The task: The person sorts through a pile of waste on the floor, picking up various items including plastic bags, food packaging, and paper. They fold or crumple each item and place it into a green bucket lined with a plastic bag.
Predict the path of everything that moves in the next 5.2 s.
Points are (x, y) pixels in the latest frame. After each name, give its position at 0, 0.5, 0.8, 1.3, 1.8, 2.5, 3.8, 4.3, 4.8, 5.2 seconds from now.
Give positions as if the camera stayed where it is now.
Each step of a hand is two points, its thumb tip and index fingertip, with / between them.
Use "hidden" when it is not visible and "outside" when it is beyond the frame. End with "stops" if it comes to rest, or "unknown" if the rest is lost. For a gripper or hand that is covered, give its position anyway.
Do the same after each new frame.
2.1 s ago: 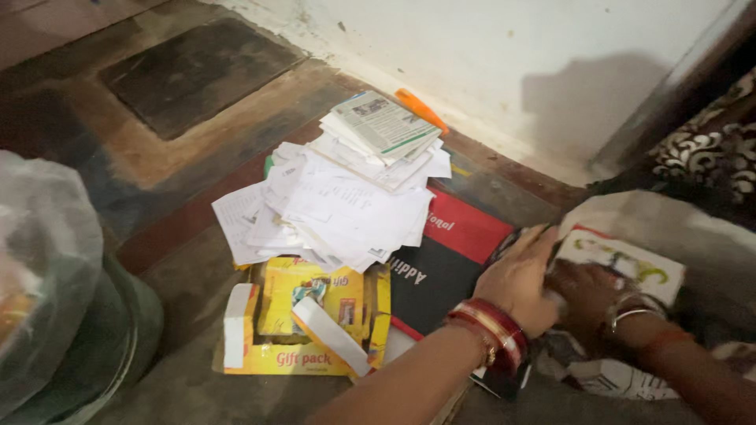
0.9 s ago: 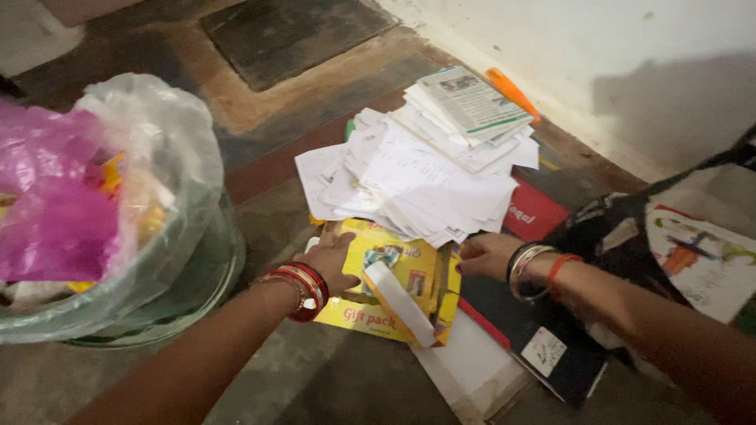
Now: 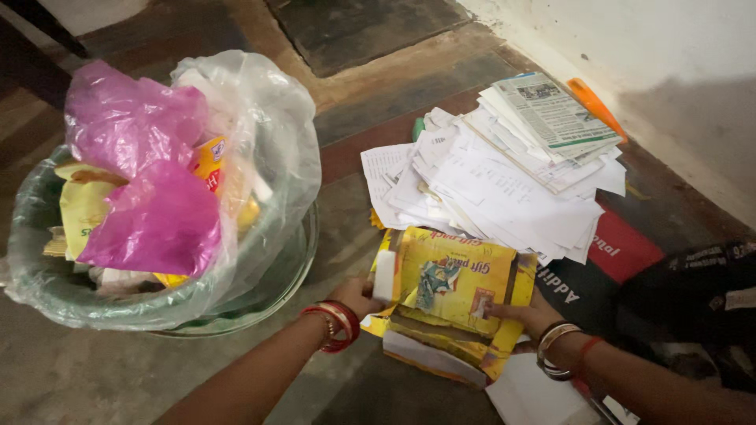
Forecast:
yellow gift pack cardboard box: (449, 297) (464, 288) (508, 248) (544, 233) (556, 238) (532, 222) outside outside outside outside
clear plastic bag of waste: (171, 189) (171, 189) (171, 189) (171, 189) (171, 189) (171, 189) (186, 198) (217, 170) (146, 194) (43, 227)
left hand: (389, 304)/(389, 292) (390, 275)/(374, 268) (391, 246)/(354, 209) (415, 242)/(401, 178) (435, 189)/(434, 141) (422, 201)/(397, 140) outside outside outside outside
right hand: (490, 307)/(501, 289) (518, 307)/(515, 284) (565, 273)/(556, 246) (577, 246)/(571, 214) (575, 210)/(564, 193) (629, 185)/(573, 160) (210, 132)/(212, 49) (235, 195)/(221, 124) (156, 205)/(70, 176) (49, 255)/outside

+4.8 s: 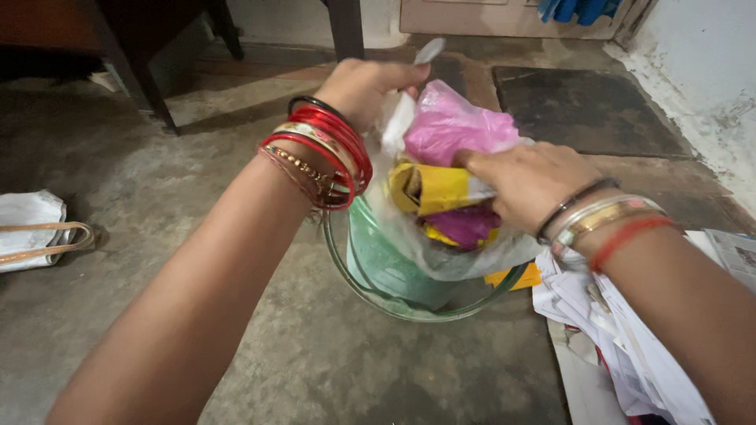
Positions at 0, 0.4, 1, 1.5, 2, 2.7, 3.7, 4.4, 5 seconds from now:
yellow gift pack cardboard box: (446, 189) (386, 179) (442, 213) stops
clear plastic bag of waste: (455, 183) (433, 177) (413, 174) (435, 161) (451, 183) (446, 219) (523, 118) (637, 124) (525, 203)
green plastic bucket: (419, 248) (419, 248) (419, 248) (419, 248) (419, 248) (419, 248) (462, 230) (343, 182) (294, 153)
left hand: (421, 63)/(413, 87) outside/(379, 29) (302, 4)/(309, 27) (315, 15)/(318, 23) outside (468, 76)/(460, 86) (372, 187)/(356, 185) (286, 179)/(283, 190) (384, 104)/(368, 98)
right hand: (501, 195)/(458, 155) (404, 195)/(387, 160) (479, 188)/(476, 151) (552, 136)/(559, 140) (534, 61)/(531, 50) (458, 142)/(455, 131) (551, 23)/(552, 7) (615, 41)/(613, 26) (601, 88)/(598, 70)

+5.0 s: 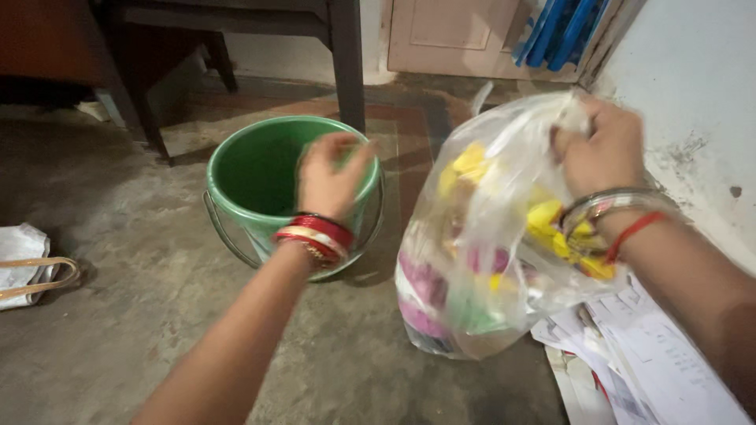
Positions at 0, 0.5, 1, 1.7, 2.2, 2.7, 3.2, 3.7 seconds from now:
yellow gift pack cardboard box: (532, 213) (532, 213) (532, 213) (482, 248) (499, 243) (506, 243) (552, 245) (552, 245)
clear plastic bag of waste: (502, 230) (500, 254) (507, 231) (492, 231) (499, 231) (512, 225) (513, 219) (564, 246)
left hand: (372, 144)/(356, 138) (470, 174)/(454, 154) (364, 147)/(372, 154) (341, 151)/(377, 142) (380, 157)/(370, 149) (406, 171)/(403, 112) (576, 343)/(576, 295) (558, 318)/(582, 286)
right hand: (558, 131)/(555, 116) (533, 222)/(518, 164) (653, 186)/(666, 148) (502, 286)/(480, 244) (509, 321)/(507, 285) (567, 328)/(552, 294) outside outside

